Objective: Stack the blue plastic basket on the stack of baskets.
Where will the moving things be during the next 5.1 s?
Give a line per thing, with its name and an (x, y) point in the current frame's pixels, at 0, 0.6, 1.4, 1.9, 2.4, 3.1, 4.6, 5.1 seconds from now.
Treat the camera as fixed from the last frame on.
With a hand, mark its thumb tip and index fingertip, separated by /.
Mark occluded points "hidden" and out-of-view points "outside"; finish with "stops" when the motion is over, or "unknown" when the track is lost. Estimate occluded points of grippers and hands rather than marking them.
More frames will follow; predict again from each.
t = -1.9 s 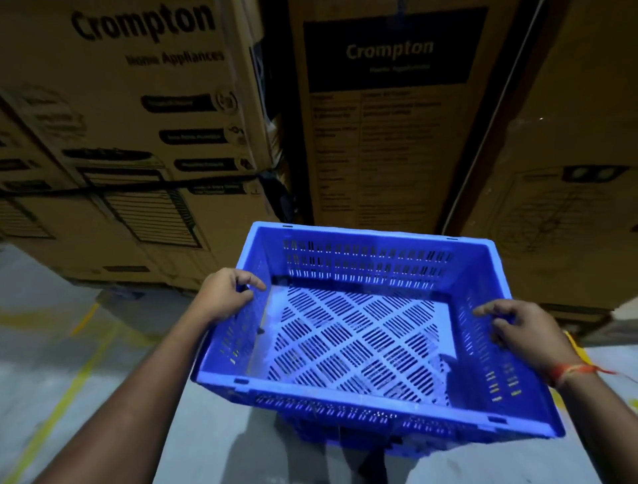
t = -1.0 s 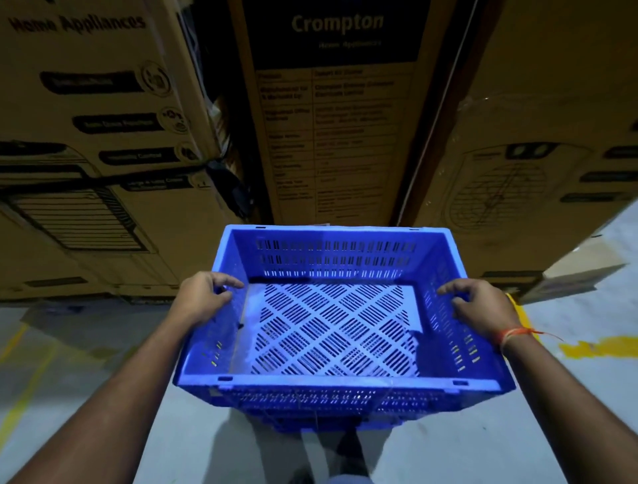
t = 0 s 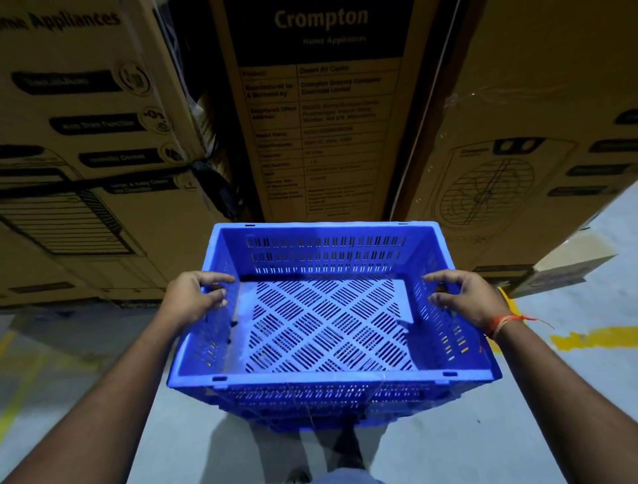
blue plastic basket: (331, 309) (340, 303) (356, 302) (323, 299) (323, 305) (341, 303) (341, 305) (358, 311)
right hand: (434, 297)/(427, 281) (448, 291)/(429, 281) (460, 292)/(443, 285) (455, 305)/(436, 292) (461, 306)/(440, 295) (460, 302)/(440, 295) stops

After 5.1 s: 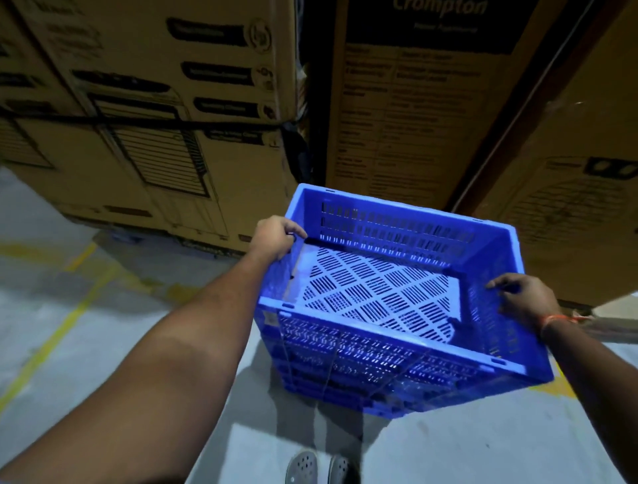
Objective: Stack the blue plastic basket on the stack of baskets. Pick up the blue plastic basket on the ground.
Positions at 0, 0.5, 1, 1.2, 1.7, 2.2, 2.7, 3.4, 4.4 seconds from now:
blue plastic basket: (399, 294) (391, 289) (368, 302) stops
left hand: (283, 238)/(301, 239) (298, 250)/(299, 241) (370, 250)/(371, 238) (437, 275)/(443, 263) outside outside outside unknown
right hand: (510, 300)/(492, 293) (498, 303)/(494, 287) (493, 303)/(495, 282) (543, 342)/(546, 320) outside outside outside outside outside

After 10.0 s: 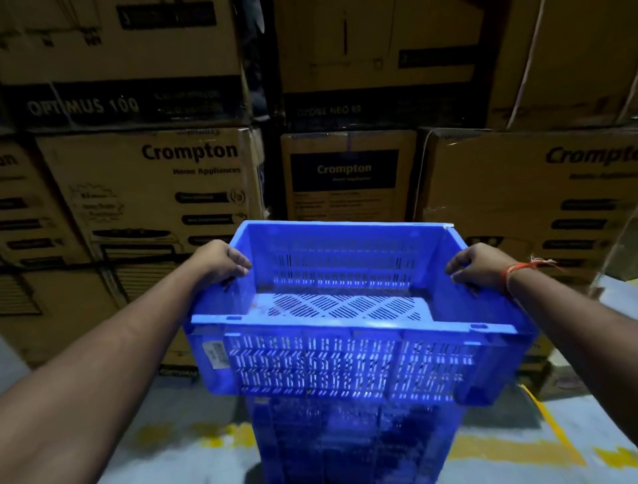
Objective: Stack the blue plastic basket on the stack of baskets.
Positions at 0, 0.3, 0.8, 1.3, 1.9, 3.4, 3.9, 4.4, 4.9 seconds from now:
blue plastic basket: (351, 309) (354, 293) (357, 293) (364, 306) (350, 299) (353, 300) (354, 302) (356, 300) (359, 300)
left hand: (243, 275)/(246, 271) (259, 264)/(261, 260) (260, 272)/(264, 268) (265, 280)/(268, 275) stops
right hand: (458, 281)/(452, 277) (437, 266)/(432, 263) (434, 270)/(427, 264) (445, 284)/(439, 276) (442, 280)/(434, 276) (446, 282)/(438, 278) stops

